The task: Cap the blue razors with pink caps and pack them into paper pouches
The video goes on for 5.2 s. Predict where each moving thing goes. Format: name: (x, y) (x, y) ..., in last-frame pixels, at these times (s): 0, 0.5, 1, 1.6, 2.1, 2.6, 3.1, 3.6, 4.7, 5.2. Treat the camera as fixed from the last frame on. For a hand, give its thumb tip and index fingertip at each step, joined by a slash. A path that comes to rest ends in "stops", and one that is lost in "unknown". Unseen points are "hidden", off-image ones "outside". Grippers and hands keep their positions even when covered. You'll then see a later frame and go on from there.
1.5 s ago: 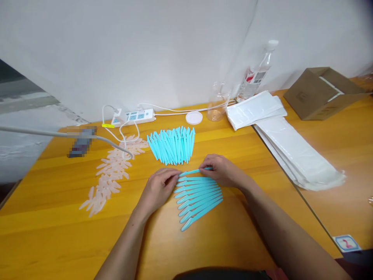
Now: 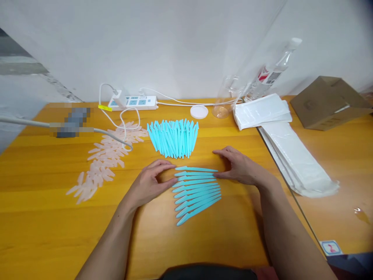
white paper pouch: (296, 157) (296, 157) (296, 157) (296, 157) (296, 157) (296, 157) (296, 157) (296, 157) (296, 157) (289, 145)
left hand: (176, 179)/(178, 168) (176, 179)/(179, 167) (177, 179)/(179, 167) (169, 212)/(176, 198) unknown
right hand: (215, 173)/(212, 153) (216, 186)/(211, 147) (216, 185)/(211, 147) (256, 155)/(261, 144) (239, 167)/(243, 160) (221, 174)/(222, 166) (211, 173)/(215, 159) (210, 184)/(214, 155) (219, 184)/(224, 151) (276, 148)/(298, 145)

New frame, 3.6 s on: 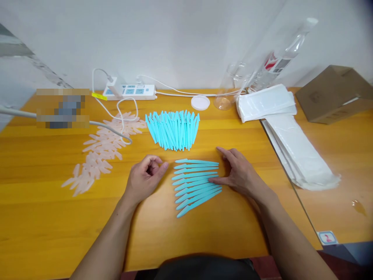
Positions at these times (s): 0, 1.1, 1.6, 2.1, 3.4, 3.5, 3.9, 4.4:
white paper pouch: (297, 149) (297, 149) (292, 137) hidden (265, 131) (336, 102) (291, 94) (206, 145)
left hand: (165, 165)/(161, 166) (167, 166)/(161, 166) (166, 165)/(161, 164) (165, 165)/(161, 165) (211, 152)/(199, 120) (230, 178)/(216, 122) (210, 115)/(207, 115) (213, 148)/(204, 160)
right hand: (211, 177)/(216, 147) (220, 177)/(227, 143) (279, 141)/(302, 138) unknown

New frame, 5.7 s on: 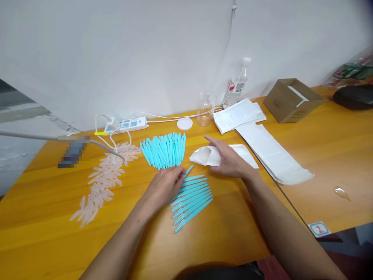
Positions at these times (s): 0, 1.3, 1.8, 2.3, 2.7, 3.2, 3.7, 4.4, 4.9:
blue razor: (191, 178) (193, 177) (178, 169) (192, 163) hidden hidden hidden hidden hidden
blue razor: (190, 182) (190, 182) (190, 182) (190, 182) (193, 180) (163, 164) (192, 166) hidden hidden
blue razor: (190, 187) (190, 187) (190, 187) (190, 187) (190, 187) (190, 187) (190, 187) (158, 171) (192, 168)
left hand: (183, 176)/(187, 177) (189, 176)/(191, 179) (178, 173)/(178, 166) (190, 168)/(192, 165) (187, 182)/(190, 184) (168, 166)/(160, 162) (192, 172)/(196, 171) (165, 174)/(158, 164) (189, 175)/(189, 174)
right hand: (212, 165)/(205, 137) (205, 167)/(196, 144) (206, 165)/(199, 142) (199, 172)/(192, 147) (203, 170)/(193, 147) (203, 171)/(193, 147) (200, 173)/(190, 149) stops

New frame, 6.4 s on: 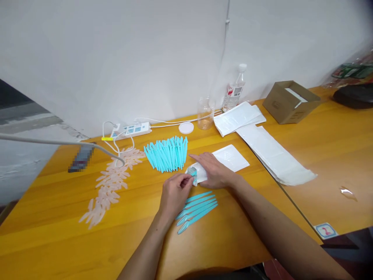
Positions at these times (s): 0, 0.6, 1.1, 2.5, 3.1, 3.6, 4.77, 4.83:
blue razor: (197, 197) (173, 192) (187, 177) hidden hidden hidden hidden hidden
blue razor: (197, 202) (197, 202) (197, 202) (191, 175) hidden hidden hidden hidden
blue razor: (197, 208) (197, 208) (197, 208) (197, 208) (200, 202) (163, 177) hidden hidden
blue razor: (197, 213) (197, 213) (197, 213) (197, 213) (197, 213) (197, 213) (178, 197) (165, 187)
left hand: (190, 181)/(191, 182) (173, 187)/(172, 179) (188, 180)/(187, 179) (191, 186)/(191, 185) (195, 204)/(197, 202) (167, 179)/(163, 177) (177, 197)/(178, 189) (166, 188)/(164, 179)

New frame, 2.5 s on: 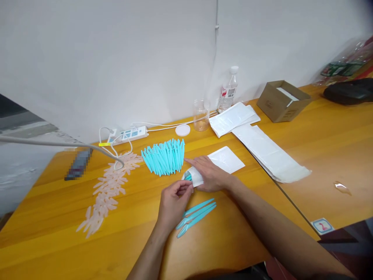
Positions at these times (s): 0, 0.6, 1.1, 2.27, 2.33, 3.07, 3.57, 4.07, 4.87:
blue razor: (197, 208) (198, 205) (159, 182) hidden hidden hidden hidden hidden hidden
blue razor: (196, 215) (196, 215) (196, 215) (175, 202) (161, 192) hidden hidden hidden hidden
blue razor: (197, 220) (197, 220) (197, 220) (197, 220) (197, 220) (197, 220) (197, 220) (197, 220) (182, 203)
white paper pouch: (216, 166) (215, 166) (215, 167) (215, 166) (215, 166) (184, 156) (188, 146) (234, 114) (229, 119)
left hand: (188, 189)/(189, 188) (193, 206)/(195, 204) (164, 182)/(160, 180) (175, 200)/(176, 192) (163, 192)/(161, 183) (203, 177)/(151, 143) (185, 158)/(187, 135) (192, 204)/(191, 183) (172, 211)/(175, 209)
right hand: (196, 185)/(184, 161) (199, 184)/(185, 161) (199, 184)/(186, 160) (199, 185)/(185, 162) (199, 185)/(186, 162) (182, 175)/(191, 130) (195, 173)/(193, 145) (237, 121)/(228, 113) (197, 198)/(197, 200)

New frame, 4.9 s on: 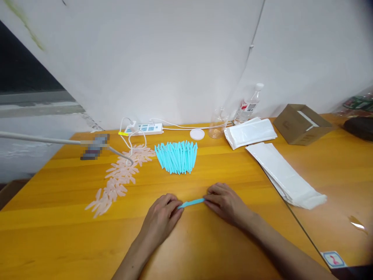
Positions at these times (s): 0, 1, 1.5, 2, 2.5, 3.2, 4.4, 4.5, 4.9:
blue razor: (194, 202) (195, 181) stops
blue razor: hidden hidden (189, 149) (198, 194) (197, 195) (197, 189) (195, 184) stops
blue razor: hidden hidden hidden hidden hidden hidden (196, 147) (197, 156) (197, 192)
translucent pink cap: hidden hidden (123, 187) (158, 186) (178, 190) (186, 190) (182, 187) stops
translucent pink cap: hidden hidden hidden hidden hidden hidden (115, 193) (121, 192) (159, 188)
left hand: (181, 209)/(184, 207) (169, 189)/(171, 184) (123, 189)/(125, 186) (159, 189)/(159, 189) (175, 190)/(175, 189) (182, 193)/(185, 189) (113, 196)/(112, 192) (118, 196)/(119, 191) (156, 193)/(158, 190)
right hand: (206, 201)/(205, 203) (186, 156)/(189, 159) (189, 151)/(189, 154) (201, 196)/(197, 199) (198, 195)/(200, 204) (198, 191)/(197, 193) (198, 154)/(197, 156) (201, 163)/(199, 164) (204, 195)/(200, 195)

